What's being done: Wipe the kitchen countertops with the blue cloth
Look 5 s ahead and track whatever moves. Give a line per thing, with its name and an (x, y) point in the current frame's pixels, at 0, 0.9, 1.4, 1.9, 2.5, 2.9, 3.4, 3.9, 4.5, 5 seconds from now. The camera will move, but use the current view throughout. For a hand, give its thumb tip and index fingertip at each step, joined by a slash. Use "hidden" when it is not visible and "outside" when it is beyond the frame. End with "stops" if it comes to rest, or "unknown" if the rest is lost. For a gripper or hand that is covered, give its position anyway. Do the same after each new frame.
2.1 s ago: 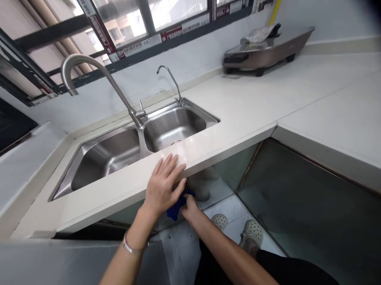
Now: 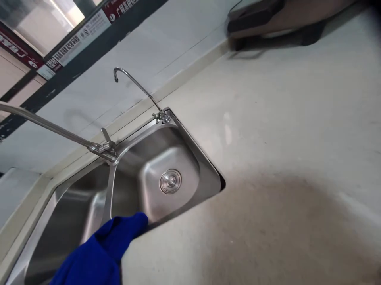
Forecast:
blue cloth: hidden (76, 258) (71, 241) (99, 262) (79, 196) (78, 234) hidden outside outside outside

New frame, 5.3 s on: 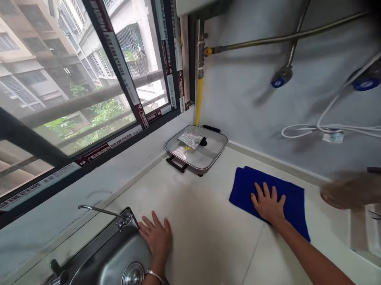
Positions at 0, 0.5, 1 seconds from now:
blue cloth: (269, 199) (248, 167) (231, 189)
right hand: (254, 194)/(257, 185) (236, 162)/(241, 156) (219, 189)/(221, 178)

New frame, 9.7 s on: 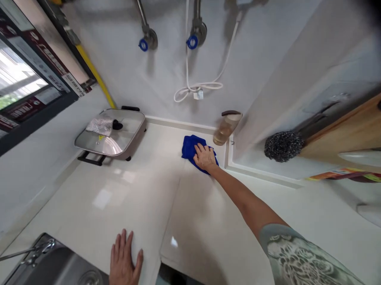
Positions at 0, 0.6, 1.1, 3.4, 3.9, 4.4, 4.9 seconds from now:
blue cloth: (199, 153) (232, 213) (318, 283) (155, 247) (118, 250) (115, 251) (149, 278)
left hand: (138, 252)/(131, 233) (138, 249)/(131, 231) (138, 253)/(132, 232) outside outside outside outside
right hand: (195, 155)/(195, 145) (230, 216)/(225, 200) (314, 279)/(311, 256) (156, 258)/(141, 253) (111, 259)/(99, 251) (106, 261)/(97, 248) outside/(133, 278)

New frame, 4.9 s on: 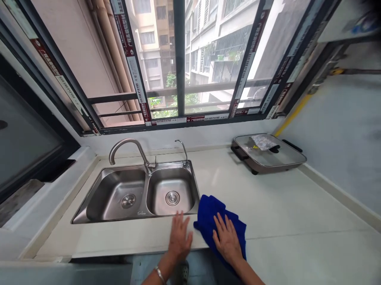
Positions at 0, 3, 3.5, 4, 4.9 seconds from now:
blue cloth: (220, 229) (91, 244) (149, 238) (217, 226) (250, 250)
left hand: (188, 232)/(189, 218) (92, 229)/(79, 231) (153, 229)/(142, 221) (225, 229)/(221, 211) (256, 257)/(260, 237)

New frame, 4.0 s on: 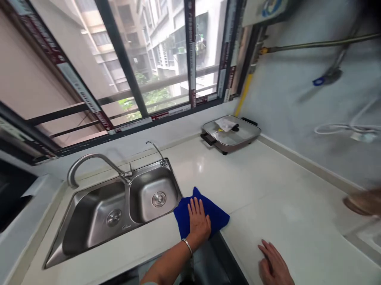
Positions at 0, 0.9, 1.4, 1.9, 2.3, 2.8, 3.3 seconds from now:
blue cloth: (200, 216) (230, 228) (193, 190) (182, 165) (179, 159) (208, 198) outside
left hand: (208, 216)/(201, 200) (235, 232)/(235, 213) (192, 186)/(193, 176) (183, 161)/(179, 155) (182, 157)/(177, 152) (216, 201)/(215, 188) outside

